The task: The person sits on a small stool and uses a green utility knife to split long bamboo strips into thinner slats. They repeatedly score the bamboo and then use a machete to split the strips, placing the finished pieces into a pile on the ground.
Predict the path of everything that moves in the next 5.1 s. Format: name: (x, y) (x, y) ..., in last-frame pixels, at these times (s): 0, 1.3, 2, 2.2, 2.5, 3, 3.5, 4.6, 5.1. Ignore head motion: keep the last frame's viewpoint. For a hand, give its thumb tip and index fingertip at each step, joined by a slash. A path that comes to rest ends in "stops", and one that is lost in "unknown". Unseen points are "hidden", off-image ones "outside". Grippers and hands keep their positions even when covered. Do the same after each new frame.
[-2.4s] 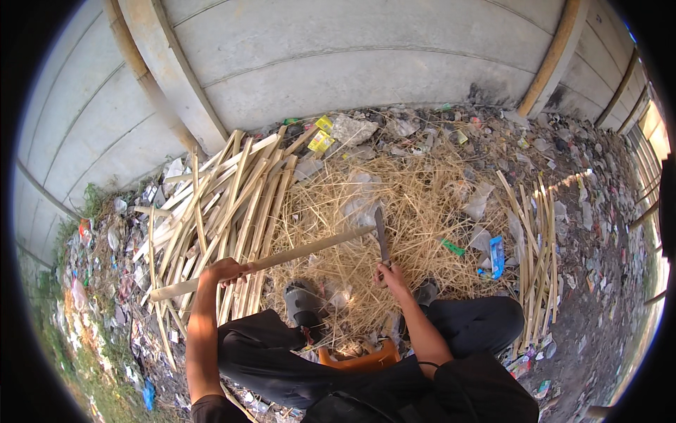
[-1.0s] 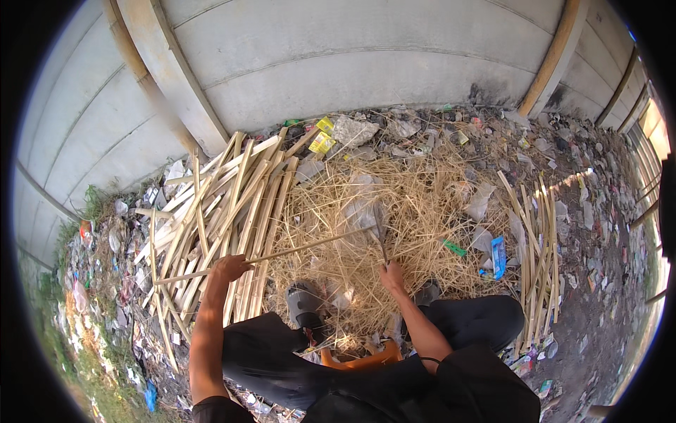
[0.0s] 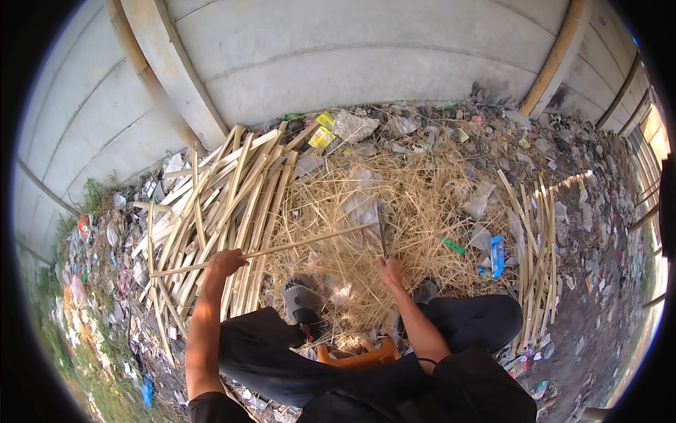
pointed bamboo strip: (262, 253) (264, 261) (262, 265) (265, 263) (261, 265) (262, 266) (253, 264) (254, 258) (246, 260)
machete: (381, 233) (386, 246) (378, 210) (378, 241) (375, 215) (389, 222) (400, 255) (414, 259) (414, 259)
green utility knife: (452, 245) (452, 245) (452, 245) (452, 245) (452, 245) (452, 245) (452, 245) (452, 245) (447, 221)
left hand: (248, 263)/(239, 258) (254, 272)/(248, 275) (252, 272)/(239, 281) (256, 270)/(243, 280) (253, 270)/(240, 281) (254, 270)/(242, 282) (250, 267)/(234, 282) (203, 323)/(201, 336) (201, 329)/(199, 343)
right hand: (379, 257)/(384, 261) (384, 266)/(388, 273) (379, 241)/(381, 244) (380, 259)/(385, 264) (374, 247)/(377, 247) (378, 250)/(381, 254) (388, 261)/(393, 262) (444, 252)/(461, 235) (447, 216)/(457, 197)

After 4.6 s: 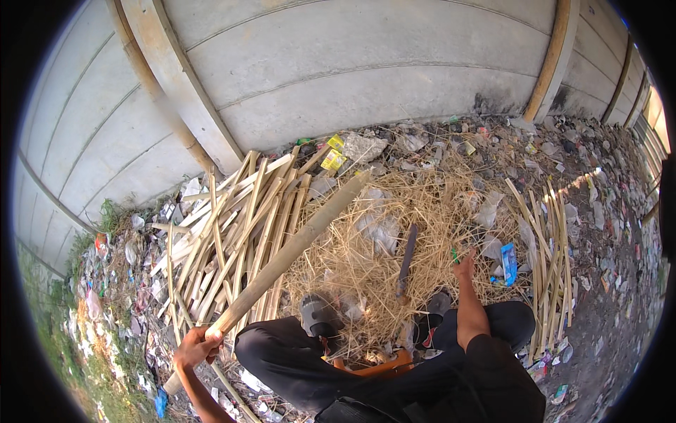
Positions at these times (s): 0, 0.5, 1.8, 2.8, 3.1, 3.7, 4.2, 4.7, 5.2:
pointed bamboo strip: (269, 274) (262, 275) (343, 266) (398, 266) (392, 248) (414, 258) (394, 236) (380, 219) (388, 213)
green utility knife: (455, 255) (452, 231) (480, 157) (497, 169) (474, 182) (464, 210) (442, 230) (434, 239) (395, 294)
left hand: (220, 334)/(217, 346) (218, 339)/(216, 352) (253, 358)/(249, 362) (349, 359)/(348, 356) (364, 334)/(363, 336) (377, 321)/(386, 340) (380, 335)/(371, 319) (370, 317)/(353, 306) (383, 312)/(367, 301)
right hand: (456, 262)/(471, 245) (455, 227)/(463, 207) (454, 153)/(447, 160) (477, 164)/(476, 158) (464, 188)/(463, 174) (438, 207)/(442, 216) (440, 229)/(440, 233) (424, 246)/(420, 241) (390, 304)/(393, 286)

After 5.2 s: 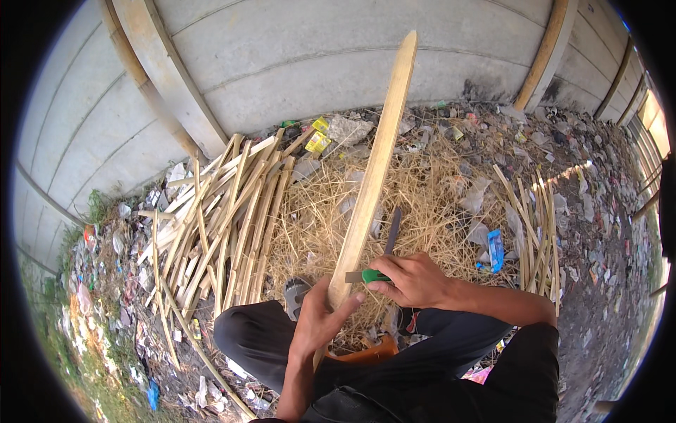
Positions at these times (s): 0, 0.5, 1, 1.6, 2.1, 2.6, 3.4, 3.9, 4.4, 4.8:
pointed bamboo strip: (370, 192) (365, 190) (365, 190) (373, 195) (372, 202) (392, 243) (252, 269) (254, 219) (382, 104) (416, 118)
green utility knife: (374, 276) (368, 283) (369, 280) (397, 228) (387, 248) (457, 165) (440, 188) (379, 225) (382, 169) (410, 170)
left hand: (364, 295)/(348, 284) (374, 300)/(336, 288) (373, 288)/(336, 287) (366, 296)/(342, 285) (355, 299)/(335, 301) (350, 342)/(340, 334) (243, 299)/(225, 292) (249, 237)/(245, 207) (328, 236)/(299, 181) (339, 230)/(337, 251)
right hand: (370, 288)/(374, 269) (366, 294)/(369, 278) (372, 290)/(370, 277) (389, 235)/(394, 223) (382, 257)/(387, 244) (444, 163)/(446, 168) (422, 202)/(428, 169) (364, 243)/(365, 225) (363, 154)/(352, 160) (407, 132)/(387, 132)

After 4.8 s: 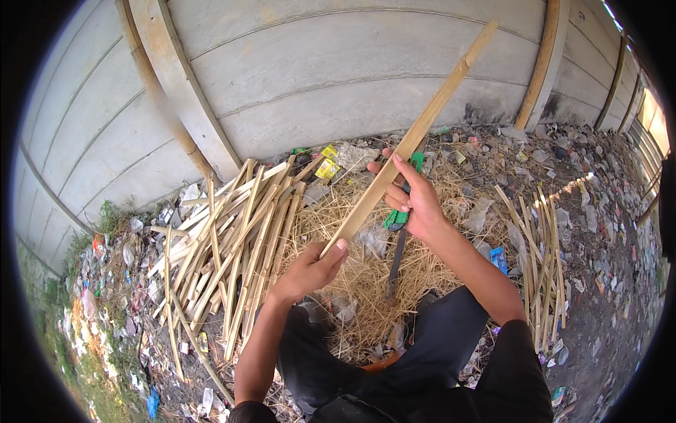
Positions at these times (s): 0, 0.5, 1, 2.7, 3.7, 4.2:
pointed bamboo strip: (410, 143) (374, 158) (402, 173) (405, 223) (420, 218) (374, 187)
green utility knife: (407, 188) (423, 220) (390, 268) (444, 189) (452, 174) (384, 279)
left hand: (345, 243)/(343, 263) (353, 292)/(354, 300) (363, 295)/(364, 302) (340, 344)/(335, 348) (363, 340)/(357, 351) (364, 307)/(366, 329)
right hand: (402, 155)/(386, 156) (423, 226)/(419, 220) (385, 280)/(392, 261) (437, 189)/(441, 187) (446, 179)/(445, 185) (381, 288)/(393, 273)

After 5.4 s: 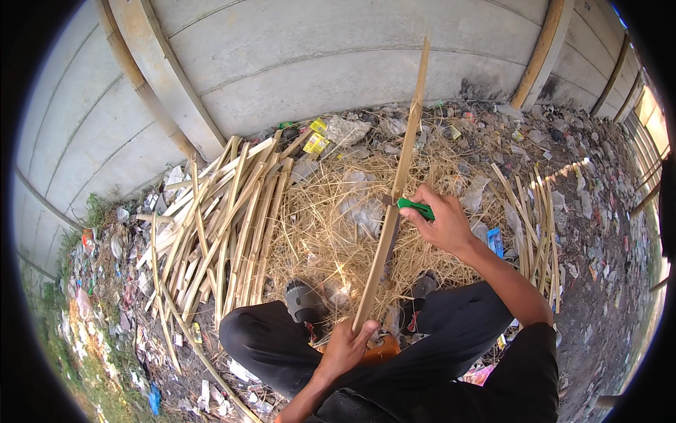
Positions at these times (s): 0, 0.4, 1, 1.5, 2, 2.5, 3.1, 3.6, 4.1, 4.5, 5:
pointed bamboo strip: (398, 188) (414, 214) (398, 172) (369, 166) (374, 168) (404, 176) (397, 166) (397, 170) (409, 188) (411, 184) (407, 181)
green utility knife: (413, 206) (453, 164) (399, 245) (373, 288) (374, 283) (428, 209) (382, 276) (396, 244) (435, 186) (416, 220) (424, 200)
left hand: (374, 320)/(367, 334) (366, 341)/(356, 351) (371, 313)/(363, 322) (386, 301)/(365, 295) (381, 300)/(362, 299) (377, 313)/(360, 314) (371, 304)/(357, 299) (364, 307)/(352, 308) (359, 324)/(345, 327) (352, 327)/(348, 334) (350, 331)/(346, 339)
right hand: (405, 209)/(417, 203) (446, 159)/(455, 164) (397, 256)/(405, 242) (373, 300)/(376, 281) (374, 296)/(377, 278) (420, 214)/(425, 206) (379, 286)/(385, 269) (391, 257)/(399, 240) (427, 189)/(432, 180) (410, 228)/(413, 214) (415, 205)/(419, 192)

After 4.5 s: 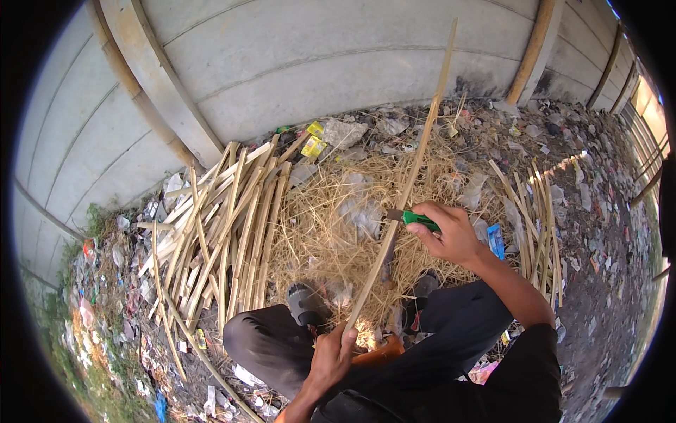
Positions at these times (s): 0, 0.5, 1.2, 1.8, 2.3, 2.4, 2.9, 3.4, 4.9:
pointed bamboo strip: (410, 184) (406, 181) (416, 203) (444, 176) (410, 174) (411, 172) (411, 175) (414, 172) (404, 184)
green utility knife: (416, 219) (424, 200) (455, 158) (476, 157) (396, 262) (396, 263) (407, 232) (393, 259) (400, 235)
left hand: (355, 328)/(351, 335) (353, 332)/(350, 339) (345, 352)/(340, 350) (373, 315)/(369, 309) (368, 307)/(361, 309) (368, 307)/(363, 308) (354, 306)/(367, 327) (353, 303)/(365, 331) (347, 309)/(353, 338)
right hand: (410, 228)/(413, 214) (415, 205)/(419, 192) (452, 161)/(451, 162) (471, 167)/(470, 166) (393, 274)/(400, 255) (391, 276)/(397, 257) (398, 245)/(405, 229) (389, 270)/(398, 253) (396, 246)/(403, 232)

